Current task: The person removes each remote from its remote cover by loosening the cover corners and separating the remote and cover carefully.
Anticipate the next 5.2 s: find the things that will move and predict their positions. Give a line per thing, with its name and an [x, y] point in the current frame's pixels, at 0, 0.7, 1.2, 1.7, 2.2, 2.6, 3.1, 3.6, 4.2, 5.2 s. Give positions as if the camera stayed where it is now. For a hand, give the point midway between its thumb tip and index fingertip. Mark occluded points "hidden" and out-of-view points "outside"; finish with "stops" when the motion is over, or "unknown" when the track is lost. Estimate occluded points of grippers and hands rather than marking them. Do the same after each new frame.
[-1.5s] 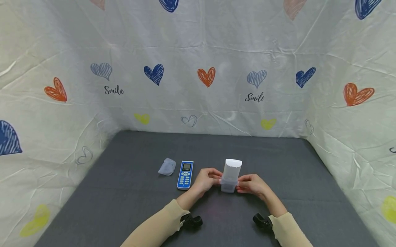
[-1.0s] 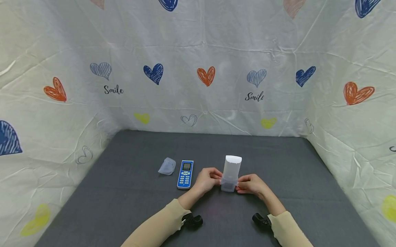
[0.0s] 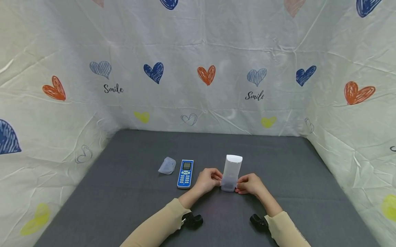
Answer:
white remote control: [231, 172] [231, 172] [230, 171] [230, 171] [230, 171] [231, 171] [233, 169] [239, 164] stops
right hand: [224, 182] [223, 182] [225, 174] [226, 164] [222, 161] [220, 162] [225, 157] [232, 150] stops

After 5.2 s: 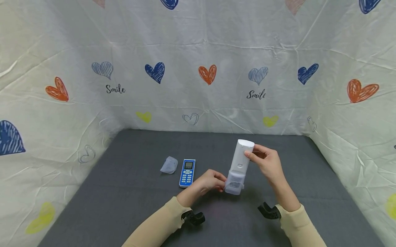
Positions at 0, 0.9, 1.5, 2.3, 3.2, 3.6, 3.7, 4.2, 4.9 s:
white remote control: [239, 163] [240, 160] [241, 160] [246, 158] [245, 159] [245, 162] [247, 162] [245, 167] [247, 172]
translucent remote cover: [235, 183] [235, 183] [235, 184] [237, 178] [229, 168] [226, 166] [225, 164] [224, 163] [225, 159]
left hand: [215, 182] [215, 183] [214, 185] [215, 178] [210, 165] [208, 163] [207, 161] [205, 160] [205, 155]
right hand: [233, 148] [233, 146] [234, 146] [240, 145] [243, 152] [246, 156] [246, 159] [247, 161] [247, 170]

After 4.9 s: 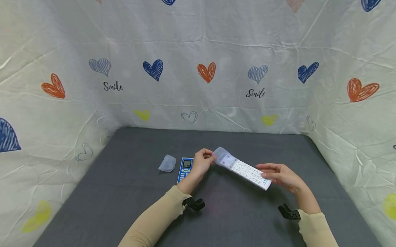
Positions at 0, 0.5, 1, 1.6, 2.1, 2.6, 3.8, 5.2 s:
white remote control: [246, 171] [243, 174] [238, 177] [239, 176] [239, 175] hidden [241, 177] [253, 176]
translucent remote cover: [224, 158] [224, 156] [222, 154] [221, 151] [221, 150] [220, 149] [218, 148] [212, 149]
left hand: [203, 154] [202, 150] [201, 146] [199, 142] [199, 141] [199, 141] [196, 141] [191, 139]
right hand: [245, 169] [242, 177] [236, 182] unknown

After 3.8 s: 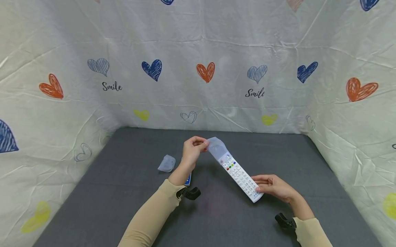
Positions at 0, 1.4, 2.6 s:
white remote control: [241, 177] [252, 176] [246, 173]
translucent remote cover: [217, 148] [212, 149] [223, 171]
left hand: [196, 141] [190, 139] [208, 157]
right hand: [240, 181] [249, 181] [237, 178]

